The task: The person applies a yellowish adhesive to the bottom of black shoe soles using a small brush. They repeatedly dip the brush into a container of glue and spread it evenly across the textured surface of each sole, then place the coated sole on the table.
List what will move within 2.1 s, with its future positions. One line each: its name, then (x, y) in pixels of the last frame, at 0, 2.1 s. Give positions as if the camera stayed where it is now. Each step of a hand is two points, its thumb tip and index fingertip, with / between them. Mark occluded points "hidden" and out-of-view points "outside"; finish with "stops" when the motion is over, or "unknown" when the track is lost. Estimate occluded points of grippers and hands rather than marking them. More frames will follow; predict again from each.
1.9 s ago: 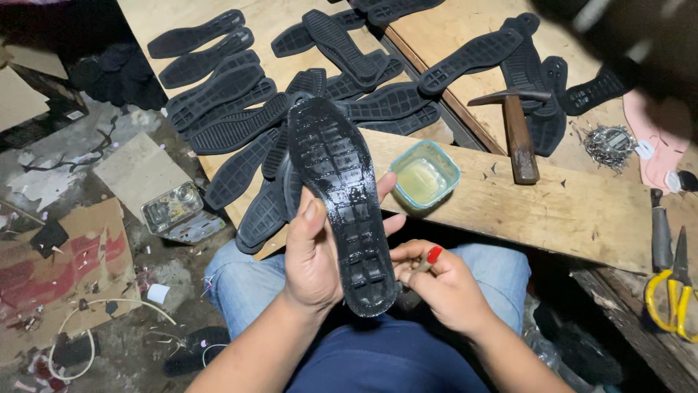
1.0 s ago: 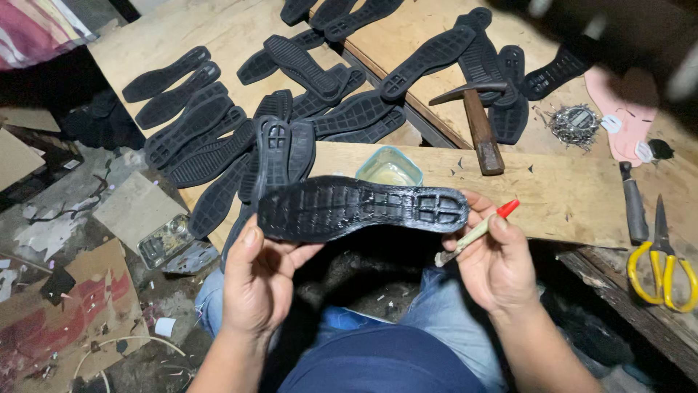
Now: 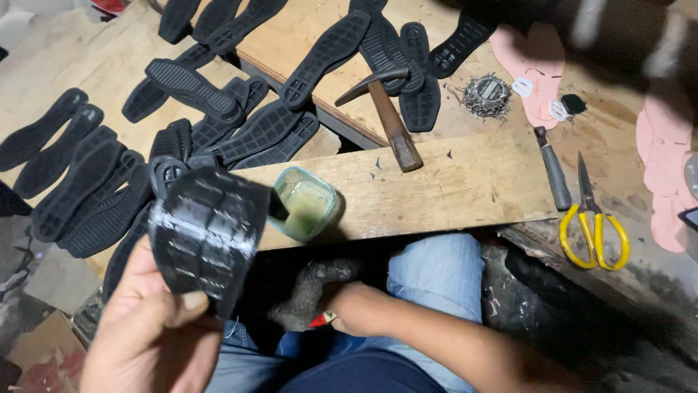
black grid-patterned shoe sole: (209, 235) (428, 23)
left hand: (205, 297)/(205, 215) (317, 66)/(299, 42)
right hand: (331, 321)/(325, 316) (303, 322)/(317, 309)

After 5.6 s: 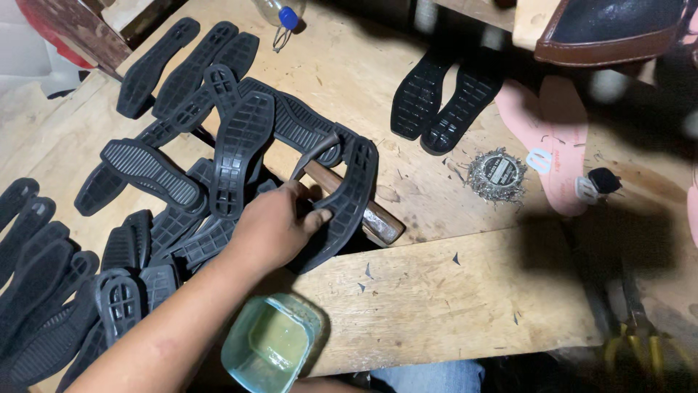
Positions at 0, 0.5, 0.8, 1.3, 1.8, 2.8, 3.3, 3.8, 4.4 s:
small brush with red-tipped handle: hidden hidden hidden hidden outside (319, 276) (390, 292) outside outside
black grid-patterned shoe sole: (120, 317) (120, 317) (120, 317) (120, 317) (120, 317) outside outside outside outside
black grid-patterned shoe sole: (340, 202) (349, 190) (354, 182) (365, 167) (331, 215) stops
left hand: (324, 216)/(305, 192) (405, 158)/(389, 95) (408, 145)/(378, 94) (366, 199)/(353, 140) outside outside outside outside outside

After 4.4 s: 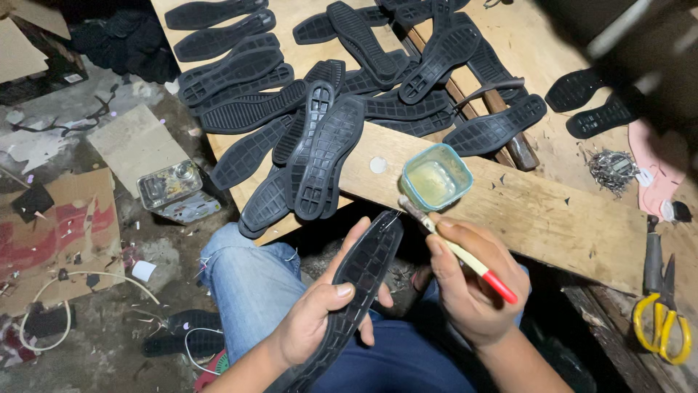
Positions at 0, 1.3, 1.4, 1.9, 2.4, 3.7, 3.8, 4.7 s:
small brush with red-tipped handle: (458, 251) (433, 244) (464, 237) (448, 243) (476, 248) (491, 191) (485, 205) (465, 249)
black grid-patterned shoe sole: (347, 300) (330, 306) (326, 303) (327, 309) (327, 312) (315, 286) (318, 286) (336, 292)
left hand: (347, 284)/(366, 225) (331, 275)/(359, 222) (324, 271)/(356, 221) (320, 278)/(373, 245) (316, 281)/(370, 248) (301, 288)/(333, 235) (303, 289)/(340, 236) (317, 306)/(366, 240)
right hand: (434, 243)/(445, 225) (416, 251)/(412, 237) (441, 238)/(445, 225) (434, 253)/(433, 239) (450, 253)/(458, 237) (478, 194)/(479, 182) (471, 209)/(462, 204) (441, 257)/(440, 239)

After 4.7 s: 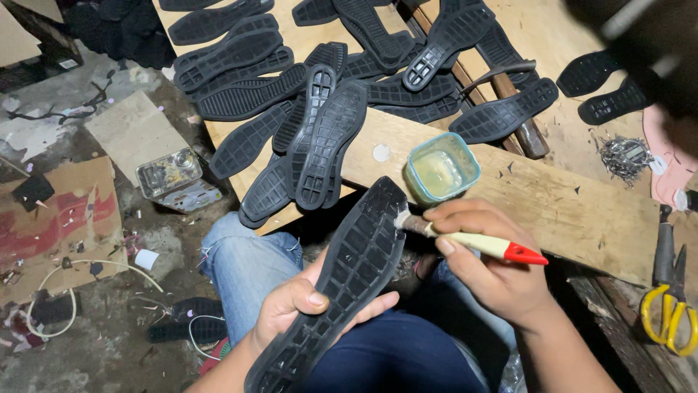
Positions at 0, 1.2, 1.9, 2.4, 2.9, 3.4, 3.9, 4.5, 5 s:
small brush with red-tipped handle: (471, 240) (481, 212) (433, 272) (439, 281) (431, 326) (421, 309) (476, 167) (486, 204) (471, 301)
black grid-patterned shoe sole: (338, 284) (319, 266) (336, 267) (339, 260) (341, 247) (349, 241) (311, 234) (335, 212) (363, 207)
left hand: (319, 298)/(369, 231) (317, 258)/(329, 190) (320, 259)/(338, 180) (324, 267)/(355, 184) (327, 252)/(356, 174) (332, 244)/(359, 170) (282, 228)/(311, 173) (305, 246)/(340, 169) (332, 246)/(368, 162)
right hand: (446, 248)/(445, 230) (465, 203)/(470, 191) (416, 274)/(424, 259) (414, 284)/(416, 266) (398, 313)/(404, 298) (399, 310)/(398, 288) (468, 175)/(476, 160) (467, 213)/(460, 201) (431, 303)/(425, 284)

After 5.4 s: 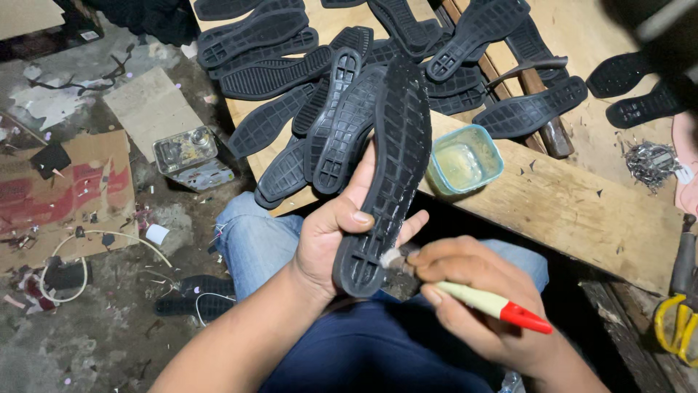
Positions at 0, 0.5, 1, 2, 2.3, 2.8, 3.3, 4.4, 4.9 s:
small brush with red-tipped handle: (467, 294) (469, 322) (442, 337) (450, 340) (529, 179) (507, 161) (474, 237) (489, 245) (497, 231)
black grid-patterned shoe sole: (389, 178) (384, 165) (390, 165) (402, 186) (363, 181) (337, 197) (368, 173) (398, 220) (389, 229)
left hand: (360, 222)/(388, 133) (361, 208)/(380, 109) (372, 205)/(385, 108) (378, 200)/(400, 131) (331, 229)/(367, 138) (276, 190)/(346, 144) (330, 192)/(374, 131) (315, 185)/(418, 169) (312, 188)/(410, 173)
right hand: (431, 294)/(429, 277) (422, 303)/(425, 282) (405, 319)/(409, 306) (417, 332)/(412, 317) (503, 183)/(508, 175) (486, 162)/(495, 151) (447, 242)/(456, 224) (453, 239)/(465, 220) (467, 231)/(474, 209)

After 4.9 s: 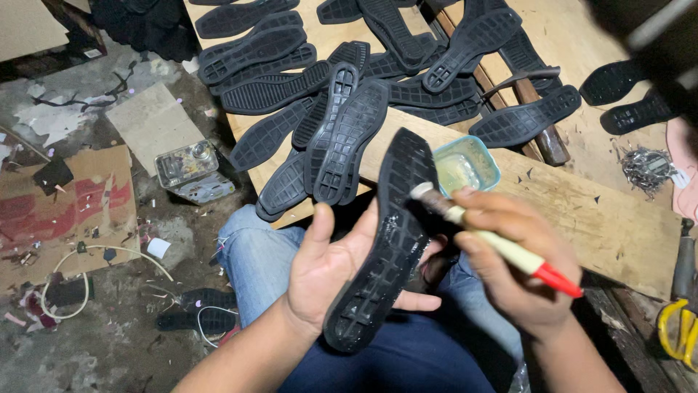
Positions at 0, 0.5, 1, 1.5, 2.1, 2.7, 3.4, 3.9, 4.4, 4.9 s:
small brush with red-tipped handle: (496, 240) (475, 161) (501, 255) (445, 278) (464, 259) (459, 259) (436, 277) (412, 324) (435, 334) (452, 242)
black grid-patterned shoe sole: (389, 240) (334, 242) (372, 256) (376, 264) (371, 270) (375, 266) (385, 243) (386, 208) (372, 192) (383, 213)
left hand: (313, 201)/(408, 184) (233, 203)/(351, 173) (307, 203)/(397, 186) (316, 208)/(402, 196) (316, 221)/(397, 209) (333, 230)/(398, 204) (323, 189)/(402, 168) (317, 164)/(386, 137) (305, 150)/(370, 120) (321, 166)/(391, 144)
right hand: (467, 240)/(473, 219) (457, 172)/(471, 164) (478, 262)/(481, 238) (418, 287)/(422, 265) (433, 252)/(442, 232) (437, 259)/(439, 237) (419, 280)/(416, 261) (384, 315)/(385, 298) (391, 336)/(394, 312) (419, 254)/(425, 240)

